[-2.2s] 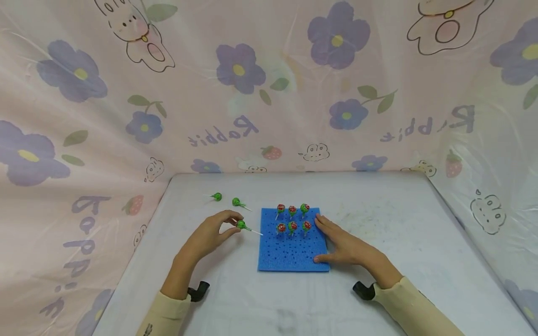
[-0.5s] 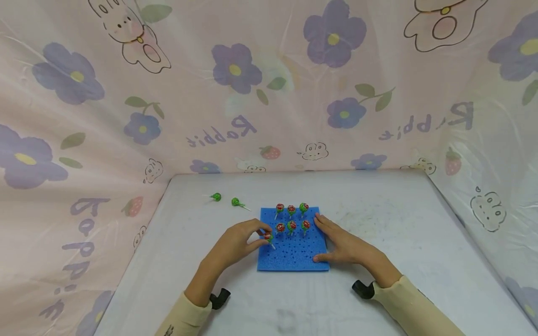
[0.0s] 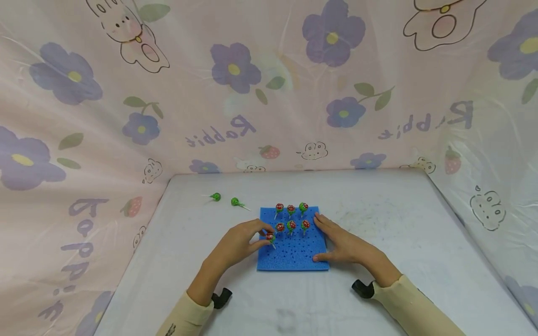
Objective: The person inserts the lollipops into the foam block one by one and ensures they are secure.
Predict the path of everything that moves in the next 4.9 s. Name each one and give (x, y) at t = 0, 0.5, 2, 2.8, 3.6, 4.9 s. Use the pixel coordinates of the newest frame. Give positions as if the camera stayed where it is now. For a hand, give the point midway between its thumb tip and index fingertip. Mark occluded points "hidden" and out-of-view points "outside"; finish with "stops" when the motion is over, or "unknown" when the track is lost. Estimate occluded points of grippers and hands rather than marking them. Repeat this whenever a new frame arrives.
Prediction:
left hand: (274, 240) (278, 242) (280, 244) (263, 227) (240, 206) (237, 203)

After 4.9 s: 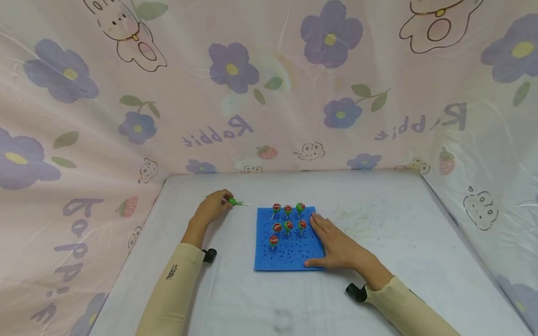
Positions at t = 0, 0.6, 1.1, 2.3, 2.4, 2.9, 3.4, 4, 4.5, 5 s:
green and red wrapped lollipop: (233, 202) (232, 202) (236, 202) (253, 199) (255, 200) (269, 212) (279, 223) (284, 233) stops
left hand: (234, 203) (233, 204) (236, 204) (255, 201) (257, 203) (270, 214) (281, 226) (288, 235) (290, 239) (290, 241)

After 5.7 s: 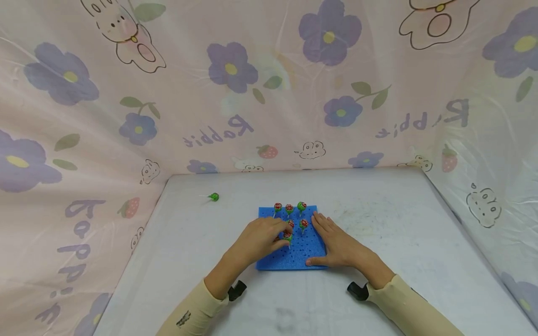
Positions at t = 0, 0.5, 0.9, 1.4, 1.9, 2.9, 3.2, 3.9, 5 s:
left hand: (293, 241) (295, 244) (296, 245) (296, 245) (295, 241) (250, 208) (238, 200) (227, 194) (215, 199)

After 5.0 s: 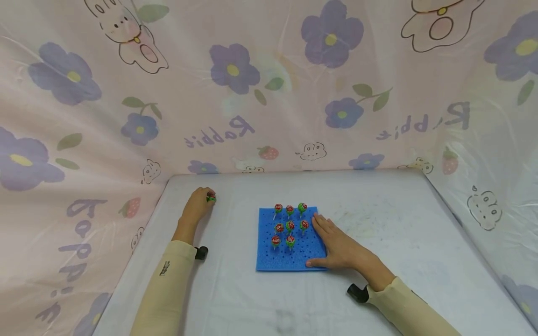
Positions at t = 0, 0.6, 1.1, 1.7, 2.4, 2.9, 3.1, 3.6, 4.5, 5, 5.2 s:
green and red wrapped lollipop: (211, 197) (212, 197) (215, 196) (228, 191) (247, 191) (262, 197) (269, 201) (285, 213) (301, 233) (302, 237) (303, 238)
left hand: (216, 199) (216, 200) (219, 198) (232, 192) (250, 192) (264, 200) (271, 203) (287, 215) (304, 235) (306, 241) (307, 242)

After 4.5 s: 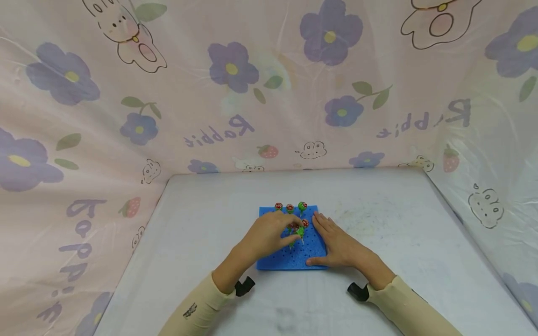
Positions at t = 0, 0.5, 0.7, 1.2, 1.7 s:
green and red wrapped lollipop: (300, 231) (301, 235) (303, 237) (303, 237) (305, 242)
left hand: (304, 234) (306, 239) (307, 240) (307, 241) (309, 244)

